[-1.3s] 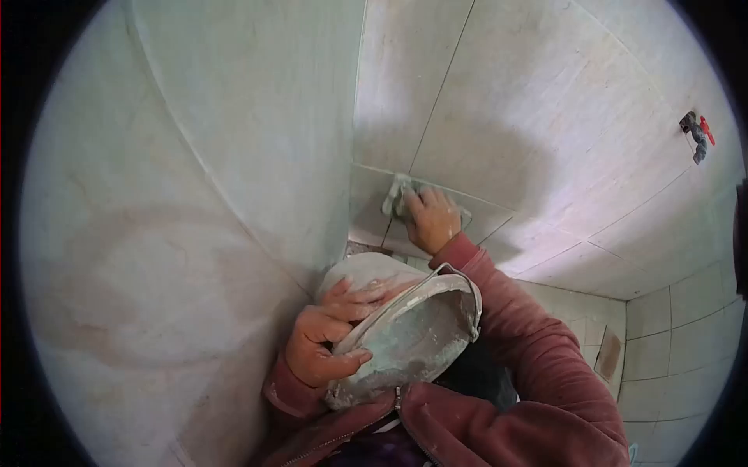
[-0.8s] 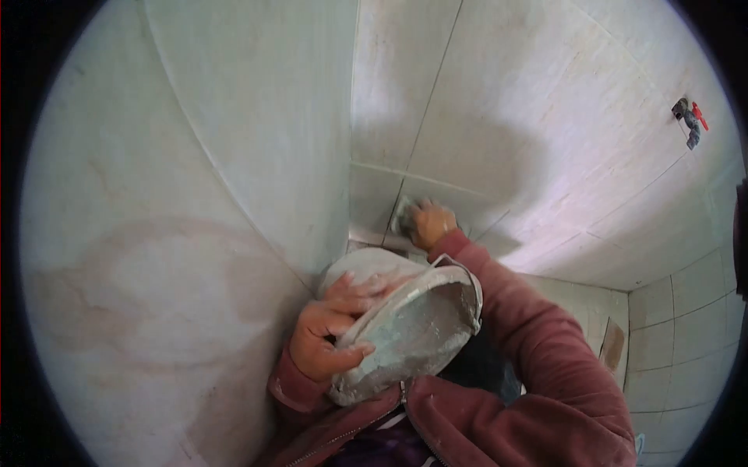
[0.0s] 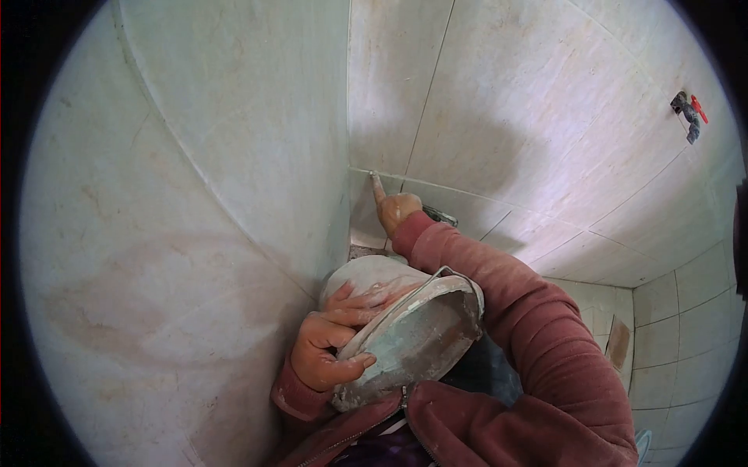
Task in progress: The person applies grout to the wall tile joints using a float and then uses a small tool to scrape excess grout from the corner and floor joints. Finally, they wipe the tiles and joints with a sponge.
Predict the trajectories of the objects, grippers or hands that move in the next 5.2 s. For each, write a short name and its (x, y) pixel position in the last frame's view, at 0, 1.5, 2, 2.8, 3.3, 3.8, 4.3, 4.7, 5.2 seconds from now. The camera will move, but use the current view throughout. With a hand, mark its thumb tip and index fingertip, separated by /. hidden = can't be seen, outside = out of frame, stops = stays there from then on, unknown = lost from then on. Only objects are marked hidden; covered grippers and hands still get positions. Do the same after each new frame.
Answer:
grout-coated bucket with wire handle: (402, 330) (404, 341) (403, 345) (383, 338) (383, 326) (388, 343) (399, 354) stops
black rubber grout float: (423, 217) (434, 242) (535, 281) (445, 352) (395, 358) (521, 207) (436, 205) stops
left hand: (366, 362)/(371, 352) (367, 365)/(373, 351) (362, 354)/(364, 345) (346, 308)/(350, 281) (346, 306)/(350, 281) (361, 334)/(362, 327) (371, 378)/(375, 366) (372, 374)/(365, 365) (368, 373)/(363, 368)
right hand: (391, 209)/(381, 176) (431, 240)/(414, 202) (536, 295)/(530, 222) (430, 337)/(422, 330) (377, 345)/(374, 344) (543, 183)/(519, 172) (420, 217)/(418, 196) (415, 213)/(412, 197) (420, 206)/(418, 192)

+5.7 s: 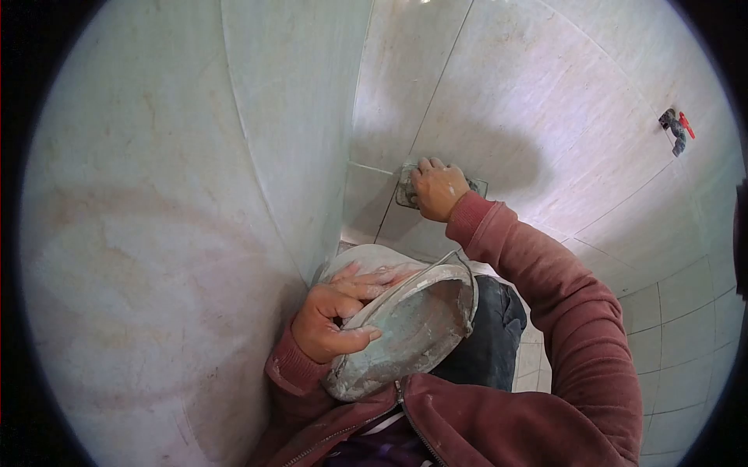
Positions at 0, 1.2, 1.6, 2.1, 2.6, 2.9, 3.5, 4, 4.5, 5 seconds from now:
black rubber grout float: (439, 190) (445, 170) (452, 177) (459, 167) (446, 142) (427, 183) (457, 166) (467, 164) (472, 145) (476, 126)
right hand: (425, 195)/(421, 179) (429, 180)/(429, 163) (436, 181)/(430, 165) (441, 172)/(435, 156) (434, 146)/(441, 121) (413, 192)/(415, 175) (439, 173)/(433, 156) (449, 174)/(442, 155) (453, 150)/(446, 136) (457, 135)/(454, 118)

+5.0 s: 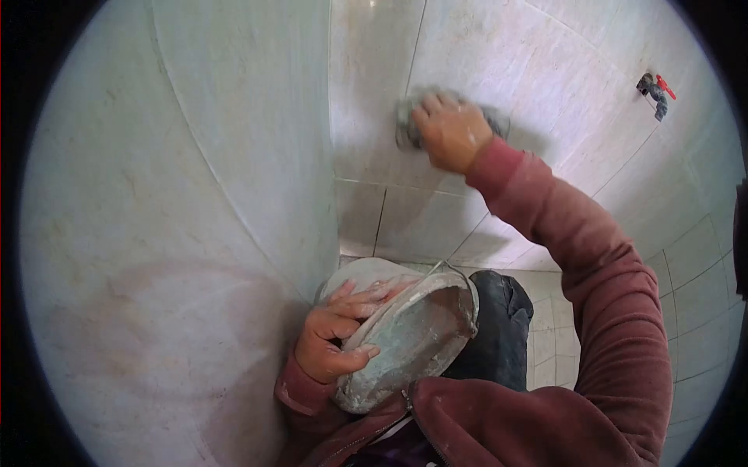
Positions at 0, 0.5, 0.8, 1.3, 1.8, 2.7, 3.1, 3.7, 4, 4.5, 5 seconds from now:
black rubber grout float: (450, 126) (419, 168) (419, 170) (458, 140) (457, 110) (438, 95) (437, 126) (461, 76) (462, 65) (447, 83) (482, 71)
right hand: (433, 139)/(427, 122) (402, 173)/(402, 150) (410, 183)/(404, 157) (441, 147)/(432, 131) (438, 112)/(422, 95) (426, 90)/(429, 65) (427, 135)/(422, 102) (451, 82)/(438, 65) (442, 72)/(425, 52) (431, 83)/(432, 56) (455, 70)/(446, 46)

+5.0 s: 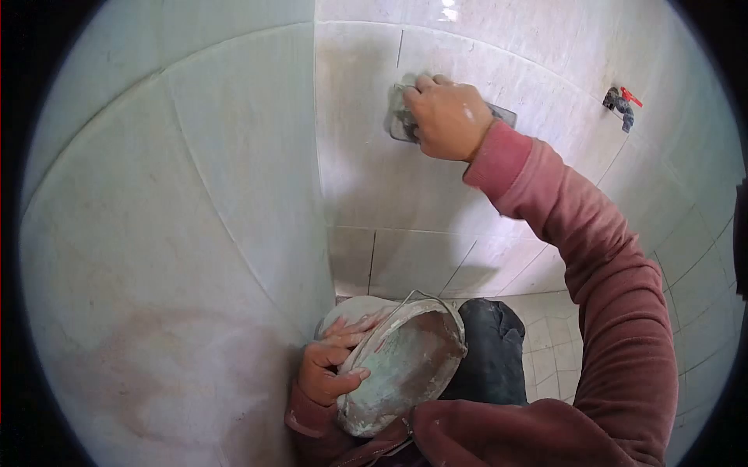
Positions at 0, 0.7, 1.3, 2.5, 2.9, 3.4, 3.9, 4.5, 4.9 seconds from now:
grout-coated bucket with wire handle: (397, 361) (397, 361) (397, 357) (378, 355) (394, 367) stops
black rubber grout float: (450, 120) (436, 105) (421, 146) (419, 378) (464, 134) (448, 103) (459, 81) (470, 79) (459, 71)
left hand: (362, 377)/(364, 366) (365, 377)/(365, 369) (364, 377)/(366, 366) (351, 354)/(355, 342) (358, 365)/(360, 356) stops
right hand: (426, 122)/(418, 100) (422, 101)/(415, 82) (402, 148)/(406, 126) (405, 366)/(390, 365) (458, 123)/(450, 86) (429, 93)/(412, 73) (437, 80)/(418, 59) (438, 80)/(418, 60) (442, 67)/(431, 50)

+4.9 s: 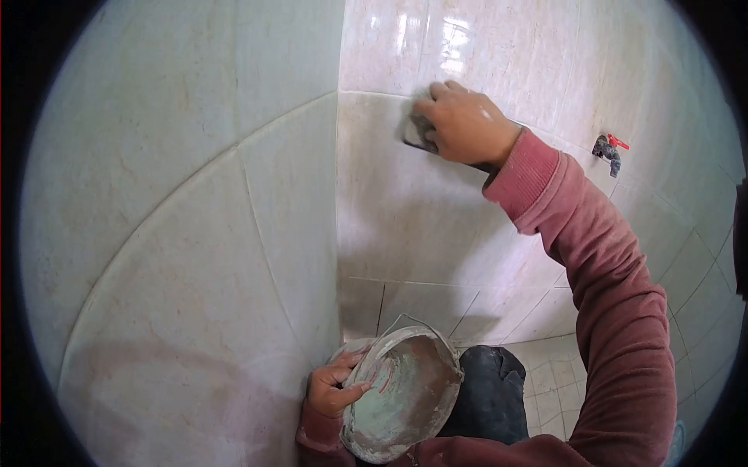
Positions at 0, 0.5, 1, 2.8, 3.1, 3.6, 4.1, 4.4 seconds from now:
grout-coated bucket with wire handle: (399, 391) (400, 392) (400, 392) (407, 377) (393, 383) (374, 385) (385, 392) (371, 390)
black rubber grout float: (458, 135) (442, 143) (454, 152) (484, 341) (480, 337) (441, 345) (476, 326) (464, 331)
left hand: (365, 388)/(368, 380) (366, 387)/(369, 379) (366, 389)/(370, 379) (367, 356)/(372, 342) (340, 356)/(342, 349) (320, 356)/(326, 353) (342, 377)/(347, 367) (322, 370)/(329, 364)
right hand: (445, 132)/(436, 117) (422, 137)/(414, 120) (441, 144)/(432, 130) (491, 327)/(477, 328) (502, 327)/(494, 322) (460, 338)/(452, 335) (479, 323)/(491, 317) (472, 322)/(484, 317)

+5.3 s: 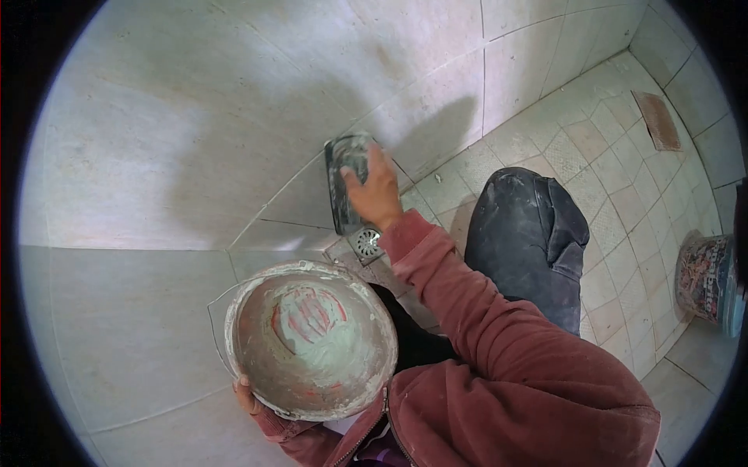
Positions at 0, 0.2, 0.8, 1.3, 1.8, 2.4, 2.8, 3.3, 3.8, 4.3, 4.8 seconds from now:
black rubber grout float: (351, 182) (357, 176) (360, 196) (361, 193) (364, 191) (366, 184) (361, 182) (380, 201) (375, 208) (372, 205) (379, 208)
right hand: (351, 168)/(369, 142) (354, 167)/(375, 142) (362, 176)/(379, 156) (368, 176)/(384, 161) (368, 178)/(385, 162) (376, 173)/(389, 160) (379, 171)/(381, 156) (387, 189)/(397, 175) (380, 187)/(392, 173) (375, 186)/(389, 168) (385, 188)/(397, 174)

